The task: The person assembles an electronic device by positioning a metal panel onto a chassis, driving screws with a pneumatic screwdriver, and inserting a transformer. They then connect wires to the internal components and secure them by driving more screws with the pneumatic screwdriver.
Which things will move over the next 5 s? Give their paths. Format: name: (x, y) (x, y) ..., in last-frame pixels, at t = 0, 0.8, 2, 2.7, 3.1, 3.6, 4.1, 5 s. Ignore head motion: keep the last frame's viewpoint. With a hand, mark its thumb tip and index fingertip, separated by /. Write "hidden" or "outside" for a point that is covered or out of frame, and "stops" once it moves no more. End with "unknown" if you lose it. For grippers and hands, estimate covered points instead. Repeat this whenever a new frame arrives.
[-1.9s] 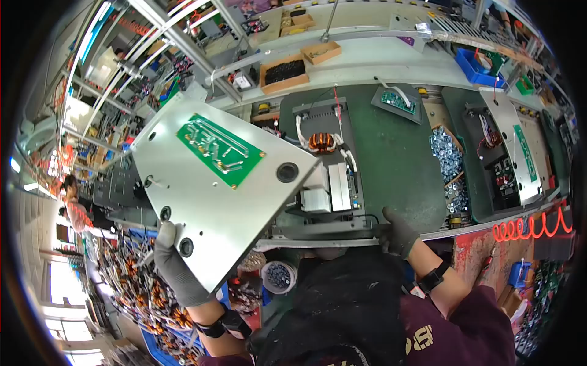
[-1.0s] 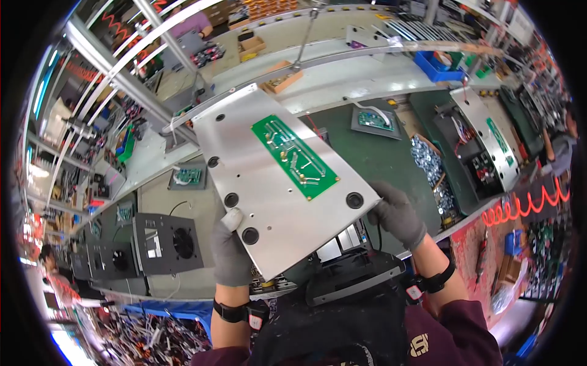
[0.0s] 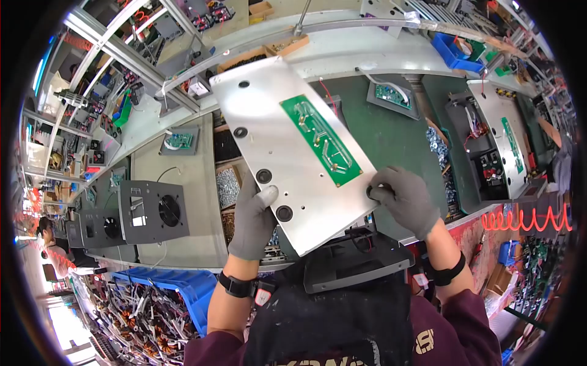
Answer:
silver metal panel with green circuit board: (293, 154) (319, 171) (328, 175) (333, 176) stops
red pneumatic screwdriver: (477, 267) (477, 267) (477, 267) (477, 267) (477, 267) (479, 258) (455, 276) (320, 333)
black cable with connector: hidden (410, 204) (420, 236) stops
black rubber grommet: (243, 84) (286, 100) (298, 102) stops
left hand: (275, 188)/(272, 154) (308, 207)/(303, 171) (310, 220)/(300, 214) (251, 236)/(243, 229) (247, 234)/(246, 227) (227, 231)/(226, 230) (299, 274)/(306, 277) (296, 284)/(301, 289)
right hand: (380, 192)/(382, 186) (449, 184)/(448, 183) (368, 157)/(364, 160) (439, 156)/(434, 151) (451, 252)/(446, 249) (475, 272)/(475, 265) (450, 277)/(452, 269) (312, 339)/(328, 321)

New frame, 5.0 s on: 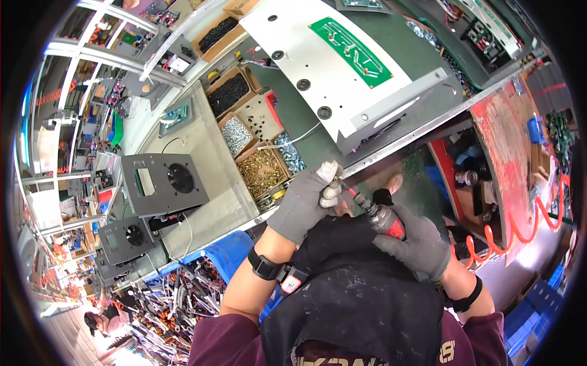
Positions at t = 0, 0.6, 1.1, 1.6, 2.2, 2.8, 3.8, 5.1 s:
red pneumatic screwdriver: (385, 221) (404, 223) (409, 214) (402, 216) (401, 214) (397, 202) (405, 219) (461, 161)
left hand: (329, 163)/(339, 174) (348, 161)/(357, 173) (359, 164)/(369, 170) (344, 163)/(354, 170) (344, 158)/(355, 168) (335, 138)/(332, 141) (358, 161)/(363, 166) (399, 159)/(398, 169)
right hand: (378, 243)/(389, 214) (387, 245)/(393, 214) (390, 234)/(399, 201) (387, 240)/(394, 216) (385, 237)/(388, 225) (374, 230)/(384, 203) (385, 247)/(396, 206) (438, 181)/(441, 168)

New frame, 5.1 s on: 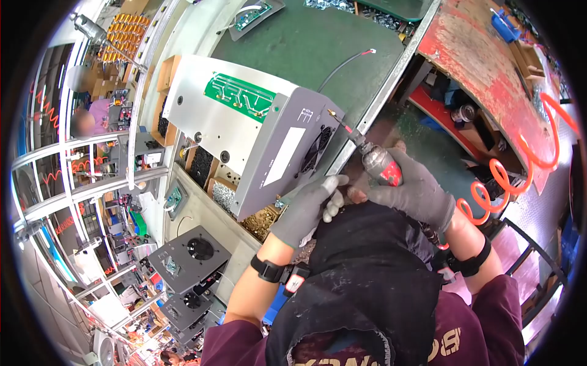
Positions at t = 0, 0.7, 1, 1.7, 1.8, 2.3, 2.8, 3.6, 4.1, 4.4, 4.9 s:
red pneumatic screwdriver: (382, 167) (381, 142) (387, 142) (476, 55) (476, 54) (473, 51) (470, 46) (471, 55) hidden hidden (66, 96)
left hand: (333, 180)/(345, 182) (275, 227)/(284, 224) (278, 216)/(287, 217) (278, 196)/(283, 191) (260, 190)/(269, 188) (255, 191)/(258, 189) (244, 160)/(245, 153) (233, 155)/(233, 152) (192, 140)/(207, 138) (183, 98)/(210, 98) (179, 105)/(204, 103)
right hand: (371, 195)/(381, 168) (379, 168)/(387, 129) (384, 171)/(393, 123) (458, 47)/(464, 37) (413, 37)/(409, 22) (424, 73)/(424, 61) (464, 85)/(471, 80) (472, 47)/(466, 53) unknown

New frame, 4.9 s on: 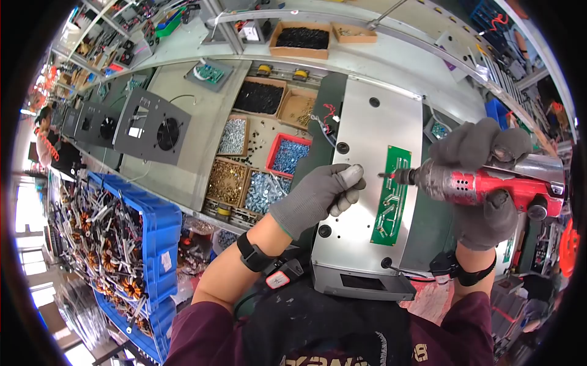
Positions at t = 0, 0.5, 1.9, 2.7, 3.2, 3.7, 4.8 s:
red pneumatic screwdriver: (482, 186) (432, 160) (364, 177) (340, 223) (318, 247) (312, 276) hidden
left hand: (358, 166)/(358, 190) (360, 163)/(364, 189) (311, 184)/(320, 190) (326, 185)/(325, 209) (312, 194)/(313, 214) (310, 204)/(311, 222) (348, 235)/(330, 202)
right hand: (489, 205)/(491, 149) (442, 179)/(444, 136) (351, 188)/(356, 160) (364, 226)/(373, 181) (339, 252)/(336, 227) (337, 272)/(335, 259) (440, 284)/(450, 283)

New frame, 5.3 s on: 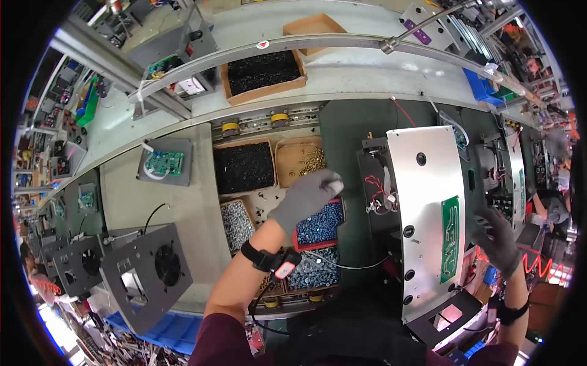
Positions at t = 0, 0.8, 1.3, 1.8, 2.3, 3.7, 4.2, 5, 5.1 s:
red wire with white connector: (403, 112) (402, 104) (420, 108) hidden hidden hidden hidden hidden hidden
left hand: (342, 189)/(341, 183) (378, 85)/(385, 82) (403, 87)/(410, 99) (394, 174)/(402, 157) (405, 167)/(406, 149) (399, 157)/(402, 142) (397, 158)/(403, 144) (355, 140)/(356, 134) (316, 143)/(312, 137)
right hand: (476, 238)/(478, 212) (428, 224)/(435, 183) (454, 229)/(453, 199) (439, 179)/(442, 164) (436, 177)/(439, 165) (436, 177)/(439, 164) (435, 177)/(440, 163) (423, 160)/(421, 156) (426, 161)/(421, 156)

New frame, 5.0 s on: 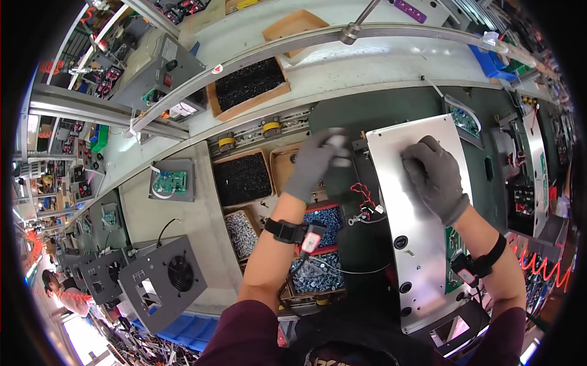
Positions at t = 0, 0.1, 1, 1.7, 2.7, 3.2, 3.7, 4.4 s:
black rubber grommet: hidden hidden (387, 163) (411, 158) stops
left hand: (338, 145)/(341, 137) (306, 150)/(303, 143) (388, 175)/(380, 153) (354, 146)/(352, 130) (389, 161)/(384, 160) (390, 162)/(386, 158) (390, 162)/(385, 157) (392, 164)/(385, 153)
right hand: (412, 162)/(409, 157) (415, 163)/(409, 158) (405, 189)/(400, 168) (422, 162)/(419, 155) (414, 156)/(417, 157) (417, 164)/(412, 157) (417, 166)/(413, 156) (419, 162)/(416, 154)

